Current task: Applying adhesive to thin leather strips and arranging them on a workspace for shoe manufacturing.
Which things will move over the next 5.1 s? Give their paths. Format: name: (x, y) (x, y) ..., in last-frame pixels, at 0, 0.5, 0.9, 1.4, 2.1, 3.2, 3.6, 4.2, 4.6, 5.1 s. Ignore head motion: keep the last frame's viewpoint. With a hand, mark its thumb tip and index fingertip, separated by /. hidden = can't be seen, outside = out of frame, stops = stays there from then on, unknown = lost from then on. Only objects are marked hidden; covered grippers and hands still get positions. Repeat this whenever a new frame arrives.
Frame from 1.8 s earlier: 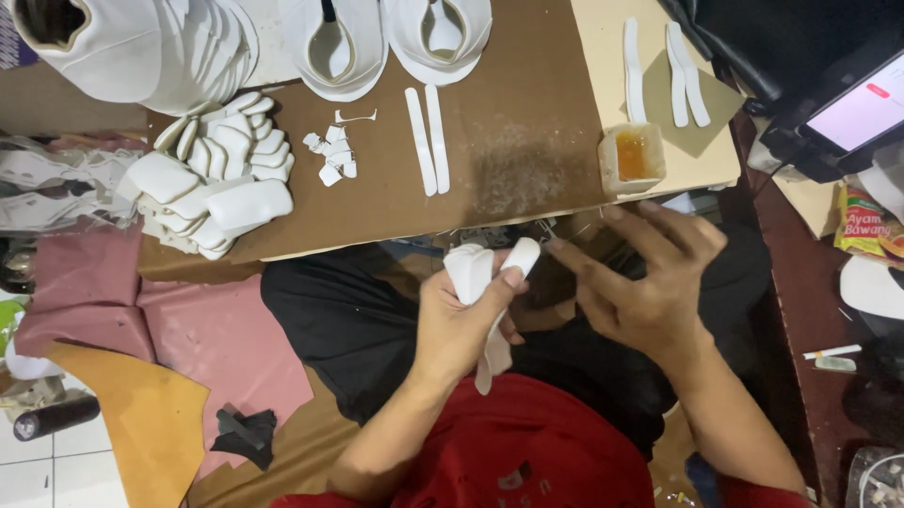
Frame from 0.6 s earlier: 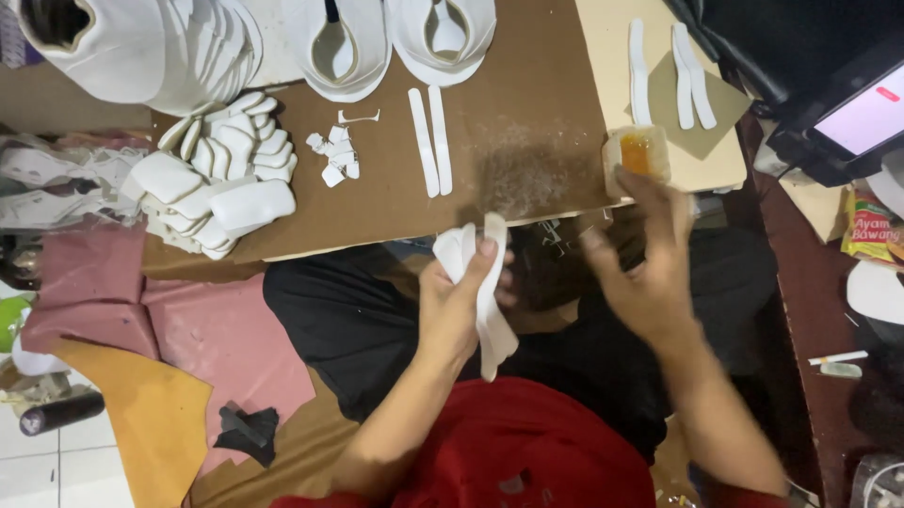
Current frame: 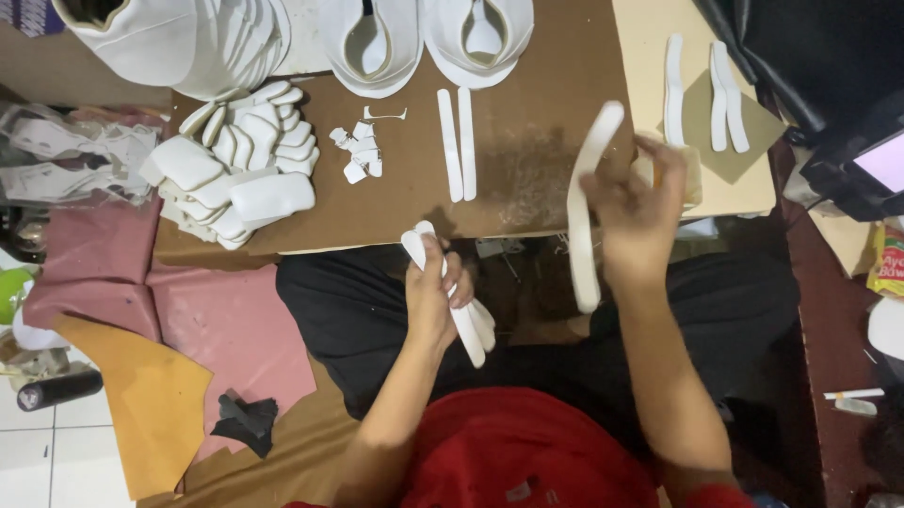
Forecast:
bunch of white leather strips: (451, 292) (462, 299) (465, 295) (462, 284) (471, 308) (475, 303) (485, 288) (466, 288) (470, 284) (483, 286)
white leather strip: (579, 205) (495, 151) (485, 146) stops
white leather strip: hidden hidden hidden (473, 277) (485, 299) (486, 305) (502, 285) (512, 146) stops
left hand: (428, 237)/(448, 254) (446, 263)/(462, 261) (457, 253)/(469, 260) (485, 248)/(492, 263) (496, 284)/(501, 272) (494, 274)/(501, 269) (487, 229)/(494, 237) (450, 248)/(466, 249) (456, 247)/(470, 256) (488, 247)/(499, 268)
right hand: (577, 177)/(630, 145) (502, 131)/(532, 118) (494, 125)/(523, 109) (525, 232)/(514, 216) (550, 277)/(502, 264) (572, 247)/(577, 225) (509, 273)/(547, 229) (523, 129)/(555, 116) (509, 129)/(537, 112) (619, 174)/(647, 164)

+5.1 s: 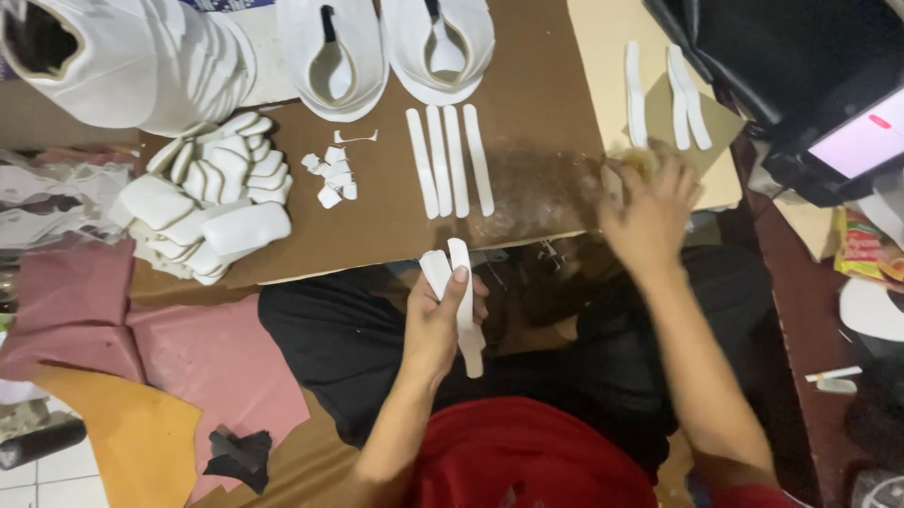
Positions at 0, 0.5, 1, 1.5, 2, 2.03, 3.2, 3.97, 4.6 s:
bunch of white leather strips: (460, 303) (465, 305) (464, 300) (475, 323) (476, 325) (476, 325) (481, 303) (469, 300) (469, 284)
white leather strip: (465, 306) (471, 307) (471, 298) (490, 319) (491, 317) (491, 318) (515, 278) (497, 154) (496, 154)
left hand: (462, 265)/(474, 284) (473, 265)/(483, 264) (479, 261)/(484, 260) (510, 294)/(512, 283) (507, 303)/(508, 283) (508, 303)/(510, 284) (482, 253)/(490, 255) (452, 255)/(465, 253) (487, 249)/(483, 245)
right hand: (585, 181)/(611, 169) (619, 184)/(635, 201) (651, 211)/(656, 200) (546, 297)/(525, 272) (564, 298)/(524, 272) (562, 298)/(520, 274) (519, 244)/(569, 202) (499, 128)/(528, 102) (523, 188)/(526, 168)

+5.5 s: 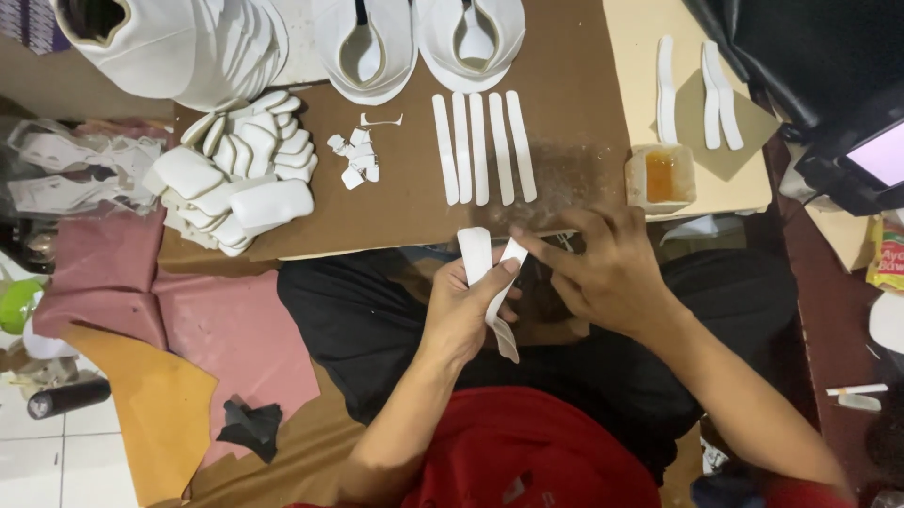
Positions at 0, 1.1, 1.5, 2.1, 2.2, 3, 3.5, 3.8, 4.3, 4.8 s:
bunch of white leather strips: (490, 292) (471, 268) (474, 289) (477, 267) (479, 272) (489, 298) (492, 302) (491, 295) hidden hidden
white leather strip: (496, 298) (551, 246) (550, 145) (542, 143) stops
white leather strip: hidden hidden hidden (481, 267) (483, 273) (493, 298) (495, 306) (497, 295) (568, 202) (628, 92)
white leather strip: hidden hidden hidden hidden hidden hidden hidden hidden (462, 257) (470, 299)
left hand: (519, 264)/(515, 253) (457, 222)/(480, 222) (444, 232)/(479, 231) (482, 236)/(490, 230) (490, 240)/(493, 235) (522, 266)/(517, 253) (525, 279)/(522, 267) (512, 258)/(513, 253) (445, 219)/(468, 216) (460, 264)/(467, 252)
right hand: (557, 256)/(518, 238) (562, 233)/(619, 187) (551, 123)/(593, 90) (560, 111)/(579, 85) (568, 127)/(578, 109) (554, 259)/(535, 238) (565, 265)/(523, 247) (599, 224)/(608, 201) (561, 190)/(626, 148) (632, 83)/(702, 11)

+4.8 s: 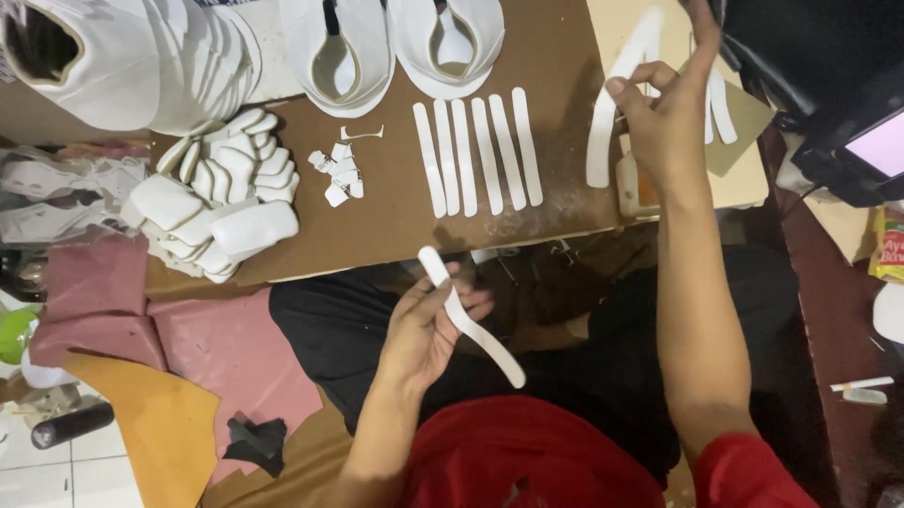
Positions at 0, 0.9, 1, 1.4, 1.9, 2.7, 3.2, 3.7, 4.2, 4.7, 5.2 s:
white leather strip: (613, 96) (557, 143) stops
white leather strip: (462, 319) (500, 314) (492, 314) (495, 308) (492, 318) (498, 368) (497, 370) (496, 377) (513, 336) (545, 243) (582, 122)
left hand: (449, 284)/(456, 269) (493, 284)/(501, 271) (486, 284)/(498, 269) (497, 284)/(508, 273) (498, 289)/(504, 273) (523, 340)/(531, 321) (530, 339)/(536, 320) (528, 346)/(537, 325) (516, 295)/(518, 290) (510, 219)/(503, 200) (509, 240)/(522, 229)
right hand: (617, 86)/(687, 8) (586, 119)/(627, 77) (619, 151)/(646, 119) (638, 198)/(654, 188) (663, 219)/(673, 219) (592, 321)/(554, 306) (589, 346)/(545, 325) (589, 342)/(554, 327) (590, 311)/(630, 237) (549, 232)/(592, 190) (586, 120)/(603, 57)

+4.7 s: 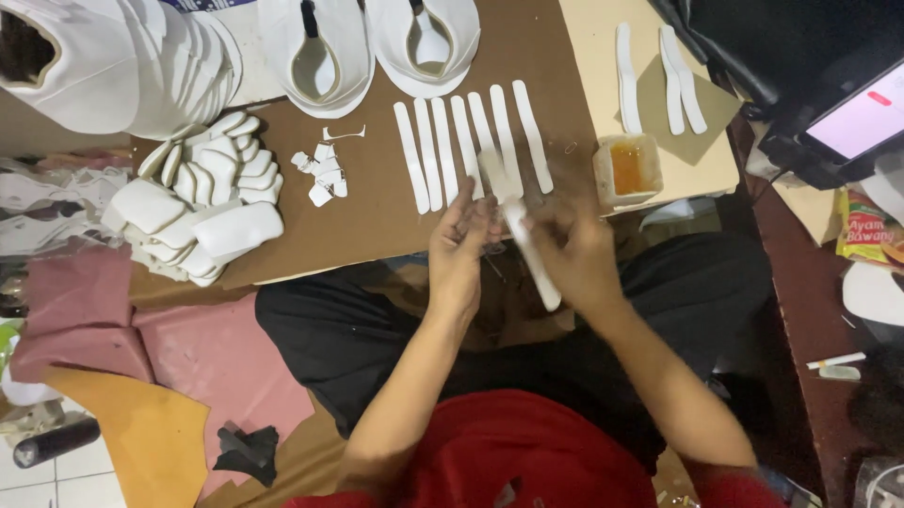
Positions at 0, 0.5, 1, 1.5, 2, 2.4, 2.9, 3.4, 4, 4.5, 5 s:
white leather strip: (518, 230) (553, 114) (550, 126) stops
left hand: (483, 207)/(477, 190) (486, 229)/(498, 219) (502, 232)/(513, 227) (623, 229)/(595, 187) (638, 207)/(616, 132) (641, 204)/(612, 134) (638, 205)/(617, 133) (641, 202)/(612, 132) (340, 110)/(315, 71) (320, 99)/(324, 97) (328, 143)/(332, 183)
right hand: (521, 219)/(560, 176) (557, 112)/(570, 50) (550, 120)/(561, 66) (675, 149)/(673, 121) (649, 213)/(655, 157) (659, 208)/(640, 188) (669, 202)/(662, 179) (686, 236)/(679, 210) (699, 253)/(722, 235) (691, 243)/(704, 224) (695, 237)/(703, 237)

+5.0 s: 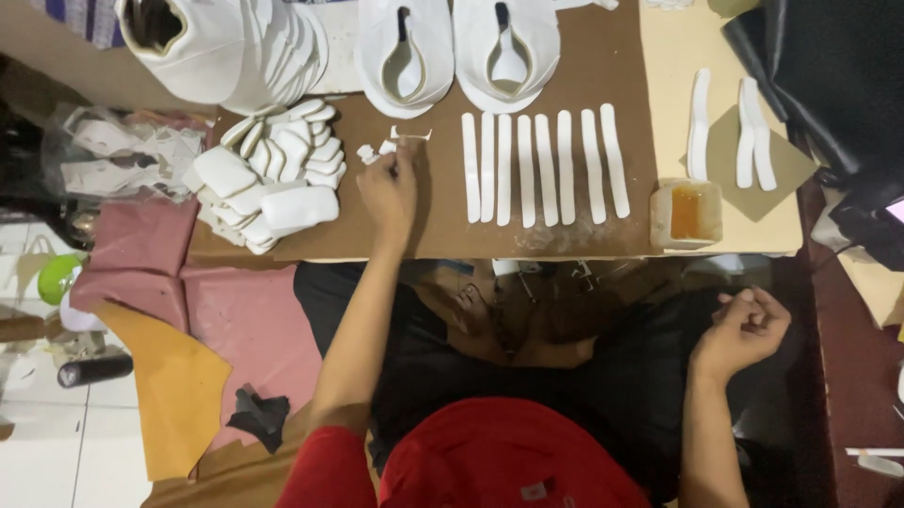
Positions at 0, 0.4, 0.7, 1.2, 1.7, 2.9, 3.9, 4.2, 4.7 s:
white leather strip: (614, 161) (614, 161) (614, 161) (614, 161) (614, 161) (612, 158) (524, 17) (517, 22) (626, 139)
small white leather scrap: hidden hidden hidden (381, 141) (440, 165) (436, 189) stops
left hand: (402, 142)/(398, 180) (378, 164)/(379, 158) (397, 145)/(391, 139) (391, 137)/(381, 140) (440, 170)/(448, 162) (440, 193)/(435, 180) stops
right hand: (750, 294)/(759, 295) (749, 293)/(757, 289) (750, 297)/(755, 290) (746, 293)/(751, 286) (747, 295)/(753, 286) (613, 153)/(627, 138) (538, 21)/outside (532, 25)/(515, 5) (627, 116)/(632, 113)

